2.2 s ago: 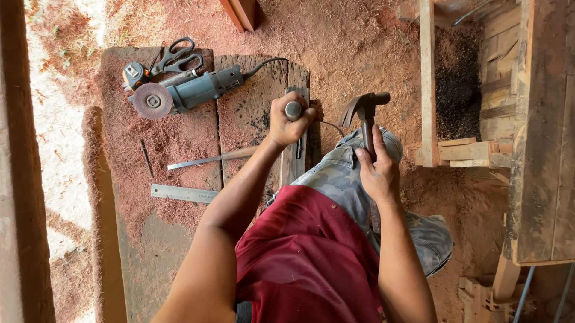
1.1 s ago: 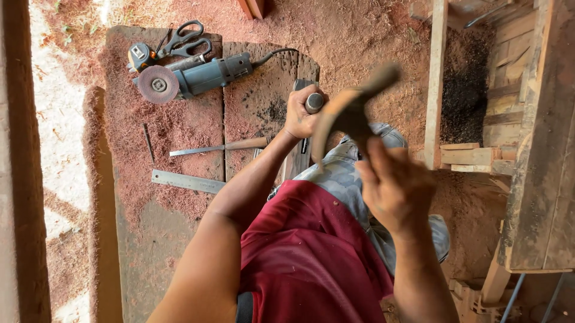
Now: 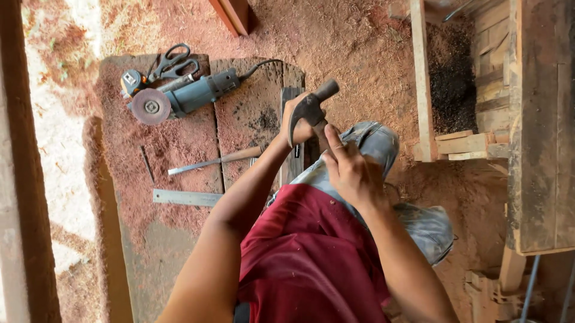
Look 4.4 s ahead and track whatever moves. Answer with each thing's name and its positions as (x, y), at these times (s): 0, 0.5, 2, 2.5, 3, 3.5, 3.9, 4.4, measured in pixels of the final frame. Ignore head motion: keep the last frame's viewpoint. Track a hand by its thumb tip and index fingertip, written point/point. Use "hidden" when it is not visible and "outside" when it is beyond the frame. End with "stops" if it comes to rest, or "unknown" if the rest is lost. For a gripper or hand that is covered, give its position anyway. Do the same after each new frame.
claw hammer: (326, 140) (362, 143) (340, 128) (334, 131) (361, 139) stops
wide all-metal chisel: (292, 107) (284, 103) hidden hidden (284, 128) (294, 88) (297, 85) (298, 103)
left hand: (321, 116)/(318, 113) (306, 98)/(296, 106) (321, 105)/(313, 101) (314, 108)/(313, 99) (306, 129)/(298, 128) (318, 85)/(307, 91) (320, 81)/(309, 89) (319, 104)/(308, 106)
right hand: (327, 154)/(328, 123) (352, 149)/(366, 125) (338, 148)/(345, 114) (327, 147)/(335, 116) (351, 146)/(363, 120) stops

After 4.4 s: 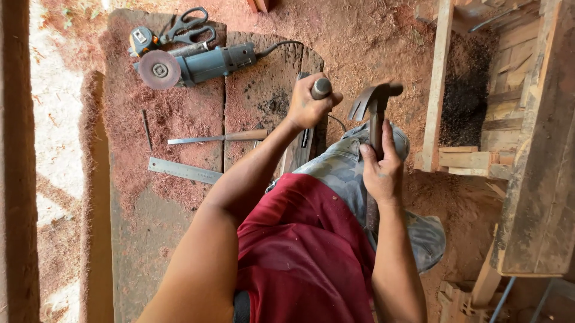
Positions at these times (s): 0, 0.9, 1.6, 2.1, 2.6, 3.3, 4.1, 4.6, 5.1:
claw hammer: (376, 136) (405, 145) (345, 138) (340, 138) (373, 142) (370, 141) (419, 154) (409, 155) (415, 162)
wide all-metal chisel: (318, 92) (309, 97) hidden hidden (303, 99) (315, 93) (313, 114) (319, 112) (321, 114)
left hand: (340, 97)/(327, 98) (329, 101)/(317, 100) (337, 108)/(328, 103) (337, 111)/(324, 104) (325, 102)/(314, 103) (341, 94)/(325, 97) (337, 119)/(323, 117) stops
right hand: (364, 145)/(384, 120) (379, 154)/(418, 122) (341, 154)/(347, 122) (339, 151)/(345, 120) (357, 146)/(373, 122) (362, 145)/(377, 121) (388, 165)/(428, 133) (388, 170)/(414, 147) (388, 176)/(413, 148)

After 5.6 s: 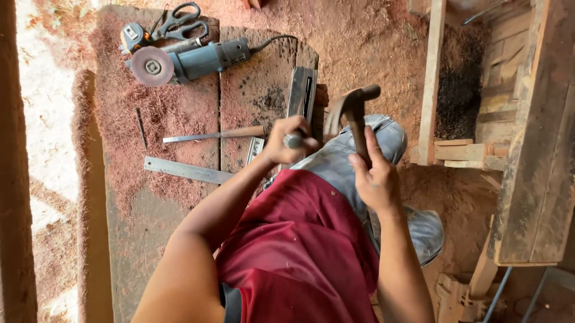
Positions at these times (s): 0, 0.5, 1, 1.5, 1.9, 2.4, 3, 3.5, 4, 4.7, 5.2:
claw hammer: (359, 142) (365, 141) (365, 137) (409, 130) (431, 152) (352, 141) (347, 146) (347, 147) (365, 139) (366, 138) (387, 143)
wide all-metal chisel: (294, 140) (310, 77) (312, 84) (309, 96) (311, 96) hidden hidden (312, 123) (310, 80) (314, 97) (318, 109)
left hand: (319, 139)/(310, 134) (335, 76)/(323, 79) (335, 88)/(323, 90) (334, 102)/(321, 102) (332, 102)/(321, 100) (329, 114)/(316, 113) (334, 118)/(320, 114) (334, 130)/(319, 123) (331, 83)/(322, 87) (337, 103)/(325, 102) (339, 119)/(325, 115)
right hand: (350, 153)/(363, 124) (357, 148)/(371, 122) (357, 148)/(371, 122) (394, 146)/(421, 111) (412, 165)/(455, 130) (358, 151)/(367, 117) (349, 162)/(353, 132) (340, 159)/(349, 129) (356, 146)/(369, 120) (361, 144)/(374, 119) (368, 160)/(390, 127)

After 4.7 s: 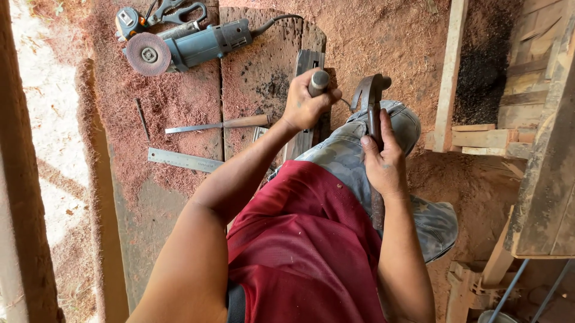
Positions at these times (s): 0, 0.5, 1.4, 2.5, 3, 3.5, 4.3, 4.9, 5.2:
claw hammer: (374, 130) (394, 139) (362, 162) (398, 157) (343, 145) (340, 145) (362, 164) (423, 178) (335, 149)
wide all-metal chisel: (317, 86) (317, 96) (278, 117) (303, 90) hidden hidden (292, 138) (326, 123) (319, 127)
left hand: (342, 92)/(329, 91) (344, 110)/(329, 105) (317, 124)/(306, 123) (338, 99)/(326, 97) (334, 117)/(319, 111) (332, 119)/(319, 111) (311, 123)/(304, 125) (331, 112)/(318, 115) (325, 116)/(315, 113)
right hand: (368, 136)/(382, 109) (373, 157)/(398, 121) (352, 177)/(368, 148) (387, 174)/(414, 141) (342, 163)/(343, 131) (341, 161)/(342, 129) (351, 176)/(370, 148) (399, 193)/(444, 166) (333, 166)/(343, 137)

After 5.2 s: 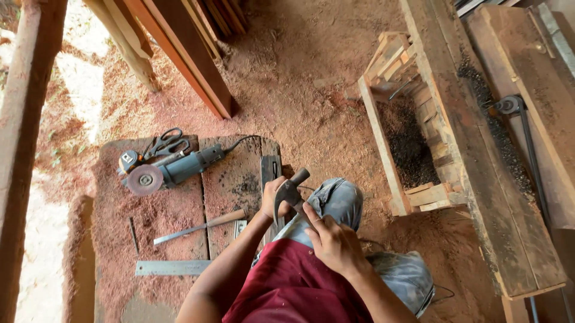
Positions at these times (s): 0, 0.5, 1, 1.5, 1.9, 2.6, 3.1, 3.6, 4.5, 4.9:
claw hammer: (305, 215) (319, 201) (318, 190) (313, 189) (314, 187) (314, 185) (314, 183) (317, 184) (321, 181) (324, 179)
wide all-metal chisel: (282, 194) (279, 200) (220, 186) (201, 213) (203, 209) (202, 194) stops
narrow wooden-handled chisel: (201, 226) (201, 226) (201, 226) (201, 226) (201, 226) (193, 233) (228, 180) (244, 146) (257, 144) (263, 155)
left hand: (296, 195)/(288, 194) (292, 204)/(286, 206) (240, 182)/(231, 172) (216, 206)/(215, 197) (215, 209)/(214, 196) (211, 221)/(208, 218) (241, 175)/(229, 159) (254, 134)/(246, 127) (263, 146)/(259, 134) (263, 160)/(273, 163)
right hand: (309, 231)/(308, 203) (312, 214)/(316, 187) (310, 196)/(315, 175) (309, 193)/(316, 172) (309, 192)/(316, 171) (309, 190)/(317, 169) (308, 190)/(314, 167) (311, 190)/(317, 169) (313, 182)/(322, 162) (312, 184)/(323, 161)

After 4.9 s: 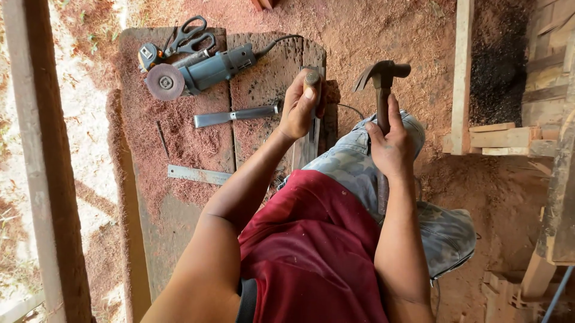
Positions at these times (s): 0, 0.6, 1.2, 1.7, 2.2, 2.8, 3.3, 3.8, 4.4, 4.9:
claw hammer: (384, 118) (383, 118) (376, 160) (358, 170) (347, 180) (391, 150) (397, 140) stops
narrow wooden-handled chisel: (312, 88) (313, 101) hidden hidden hidden (329, 61) (323, 179) (254, 69) (304, 46) (315, 44)
left hand: (309, 88)/(322, 92) (324, 110)/(326, 118) (354, 132)/(348, 127) (351, 142)/(338, 138) (344, 141)/(335, 134) (349, 53)/(343, 58) (333, 189)/(334, 174) (280, 82)/(265, 59) (315, 35)/(312, 40) (334, 37)/(324, 45)
right hand: (367, 123)/(388, 93) (368, 123)/(388, 94) (391, 176)/(398, 145) (350, 184)/(351, 149) (343, 189)/(346, 158) (378, 155)/(397, 128) (384, 143)/(403, 117) (388, 142)/(408, 116) (383, 148)/(403, 119) (383, 150)/(403, 122)

